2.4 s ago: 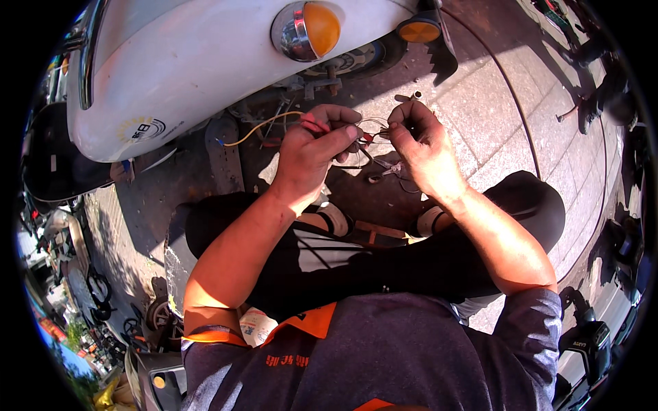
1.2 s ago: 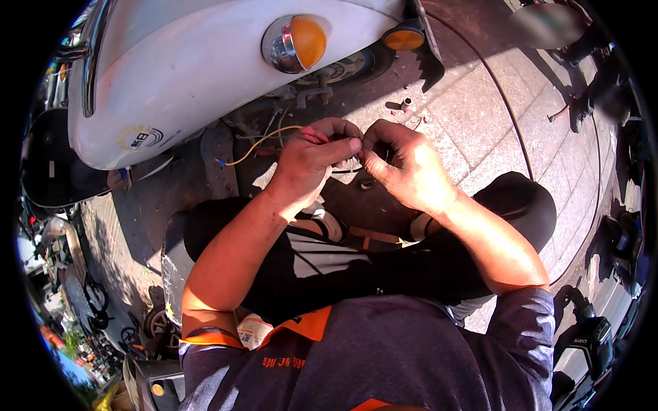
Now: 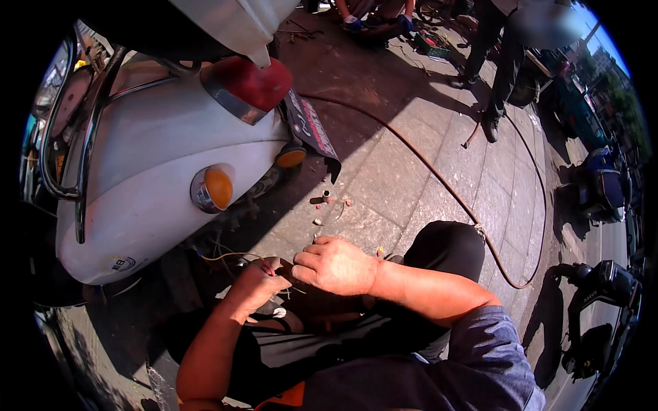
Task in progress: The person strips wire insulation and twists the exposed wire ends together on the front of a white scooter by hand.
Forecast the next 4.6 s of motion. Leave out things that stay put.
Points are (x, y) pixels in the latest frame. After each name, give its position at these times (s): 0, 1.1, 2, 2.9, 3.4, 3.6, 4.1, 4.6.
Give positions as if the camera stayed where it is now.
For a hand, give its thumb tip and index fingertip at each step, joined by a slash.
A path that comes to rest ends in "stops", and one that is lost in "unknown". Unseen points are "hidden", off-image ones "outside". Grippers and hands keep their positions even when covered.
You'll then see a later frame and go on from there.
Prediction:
multicolored wire bundle with terminals: (280, 273) (272, 268) (271, 268) (270, 263) (275, 281) (275, 281) (286, 287) (272, 278)
left hand: (289, 280)/(279, 280) (282, 262)/(280, 262) (286, 269)/(283, 269) (286, 261)/(283, 260) (290, 291)/(283, 291) (290, 293)/(278, 293) (294, 286)/(289, 284) (286, 288)/(281, 286)
right hand: (313, 281)/(303, 270) (290, 261)/(292, 264) (292, 267)/(283, 256) (288, 267)/(295, 269) (312, 286)/(292, 279) (313, 287)/(297, 280) (301, 280)/(303, 284) (311, 284)/(300, 277)

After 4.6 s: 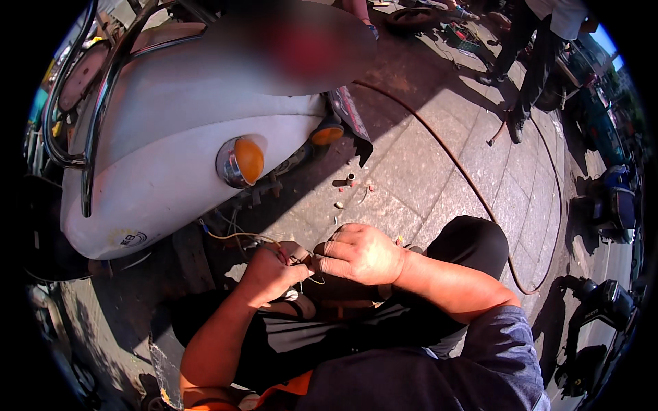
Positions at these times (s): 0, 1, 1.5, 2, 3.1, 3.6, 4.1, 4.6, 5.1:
multicolored wire bundle with terminals: (294, 260) (282, 256) (286, 251) (296, 261) (302, 259) (303, 260) (302, 264) (303, 264) (307, 259)
left hand: (307, 271)/(302, 269) (294, 256)/(287, 254) (292, 251)/(282, 254) (310, 262)/(306, 259) (317, 268)/(300, 269) (315, 267)/(308, 268) (316, 266)/(311, 263) (316, 270)/(310, 264) (316, 261)/(310, 260)
right hand: (335, 269)/(324, 261) (311, 262)/(312, 252) (324, 262)/(321, 252) (329, 261)/(335, 251) (339, 264)/(327, 252) (333, 271)/(327, 257) (325, 264)/(331, 262) (340, 271)/(331, 257) (336, 263)/(341, 250)

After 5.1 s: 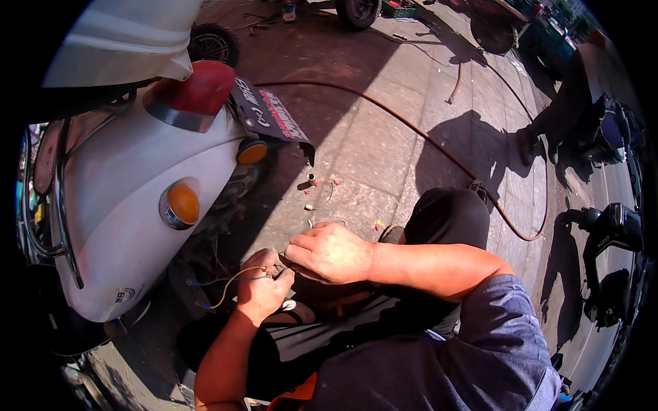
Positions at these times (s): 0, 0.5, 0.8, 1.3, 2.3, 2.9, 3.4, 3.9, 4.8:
multicolored wire bundle with terminals: (275, 272) (272, 272) (258, 274) (256, 267) (252, 262) (267, 265) (268, 264) (272, 264) (278, 263)
left hand: (287, 272)/(279, 272) (289, 275)/(285, 270) (280, 277)/(279, 269) (270, 263)/(268, 261) (270, 255)/(270, 255) (282, 265)/(281, 265) (285, 265)/(282, 266) (287, 264)/(282, 263) (293, 261)/(293, 265)
right hand: (301, 270)/(301, 256) (295, 267)/(297, 259) (295, 275)/(287, 267) (283, 271)/(280, 253) (277, 258)/(279, 247) (290, 262)/(286, 245) (295, 259)/(292, 247) (296, 261)/(295, 248) (294, 256)/(297, 245)

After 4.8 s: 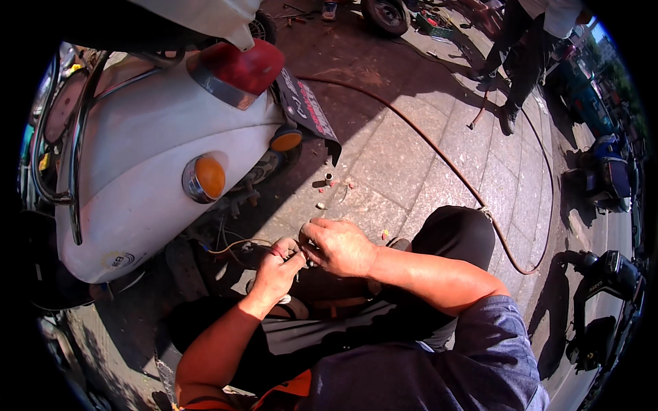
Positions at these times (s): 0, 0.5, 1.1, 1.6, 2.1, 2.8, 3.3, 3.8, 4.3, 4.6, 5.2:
multicolored wire bundle with terminals: (288, 255) (285, 256) (282, 252) (285, 251) (284, 252) (283, 249) (284, 251) (282, 250) (276, 244) (257, 238) (258, 242)
roll of black electrical tape: hidden hidden hidden hidden hidden hidden hidden hidden (303, 266) (303, 266) (317, 261)
left hand: (303, 255)/(302, 259) (301, 256)/(294, 261) (295, 256)/(278, 260) (297, 254)/(290, 260) (296, 256)/(285, 261) (297, 251)/(286, 260) (300, 254)/(297, 259) (298, 254)/(295, 258) (287, 245)/(289, 244) (271, 232)/(276, 230) (272, 241)/(272, 240)
right hand: (306, 251)/(311, 240) (309, 253)/(311, 243) (312, 255)/(310, 244) (314, 254)/(314, 244) (309, 258)/(312, 243) (306, 255)/(309, 242) (307, 249)/(309, 242) (310, 250)/(314, 242) (304, 230)/(311, 205) (325, 236)/(329, 230) (329, 264)/(324, 260)

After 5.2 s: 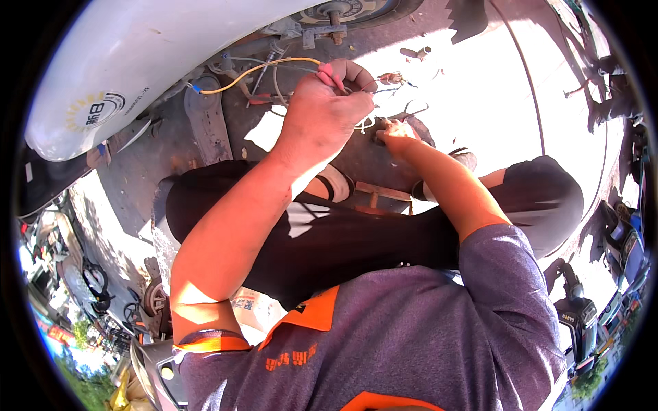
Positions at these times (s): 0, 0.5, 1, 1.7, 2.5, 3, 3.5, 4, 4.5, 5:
multicolored wire bundle with terminals: (347, 89) (353, 89) (361, 92) (355, 93) (351, 92) (349, 94) (365, 106) (365, 98) stops
roll of black electrical tape: (380, 137) (444, 115) (414, 110) (419, 103) (416, 101) (419, 105) (446, 89) (420, 84) (445, 132) (450, 125)
left hand: (371, 96)/(370, 94) (376, 93)/(372, 86) (380, 95)/(375, 88) (377, 91)/(371, 81) (373, 90)/(377, 89) (372, 93)/(372, 94) (381, 107)/(380, 106) (370, 95)/(368, 95) (382, 100)/(379, 99) (388, 102)/(385, 102)
right hand: (385, 144)/(380, 137) (437, 98)/(426, 86) (399, 116)/(410, 108) (402, 117)/(401, 96) (401, 117)/(400, 93) (405, 120)/(399, 96) (419, 104)/(404, 84) (397, 101)/(398, 87) (413, 107)/(404, 84) (411, 103)/(399, 92)

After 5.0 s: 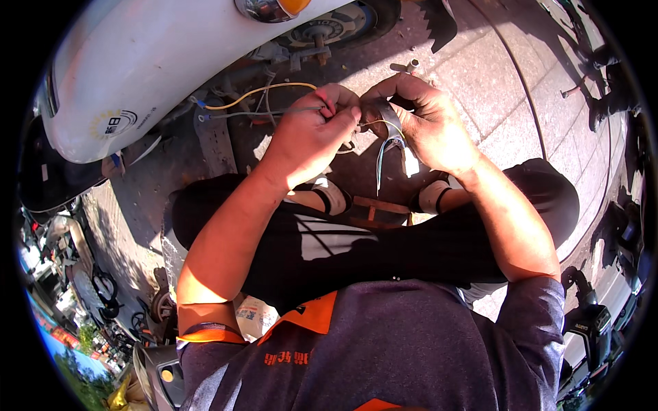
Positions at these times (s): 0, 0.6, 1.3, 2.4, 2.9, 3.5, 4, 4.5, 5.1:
multicolored wire bundle with terminals: (339, 114) (344, 127) (356, 129) (341, 117) (346, 124) (342, 120) (332, 114) (332, 116) (332, 124)
roll of black electrical tape: (387, 121) (378, 131) (385, 101) (372, 123) (378, 133) (368, 122) (350, 101) (351, 93) (342, 104)
left hand: (360, 113)/(360, 114) (362, 131)/(359, 121) (363, 125)/(360, 119) (354, 107)/(352, 102) (366, 130)/(365, 113) (364, 111)/(358, 107) (348, 109)/(357, 110) (349, 101)/(362, 103) (343, 106)/(345, 112)
right hand: (380, 112)/(368, 103) (393, 119)/(372, 106) (387, 112)/(394, 123) (388, 125)/(375, 107) (381, 115)/(373, 114) (375, 117)/(376, 111) (373, 113)/(369, 109) (369, 108)/(373, 111) (369, 123)/(372, 105)

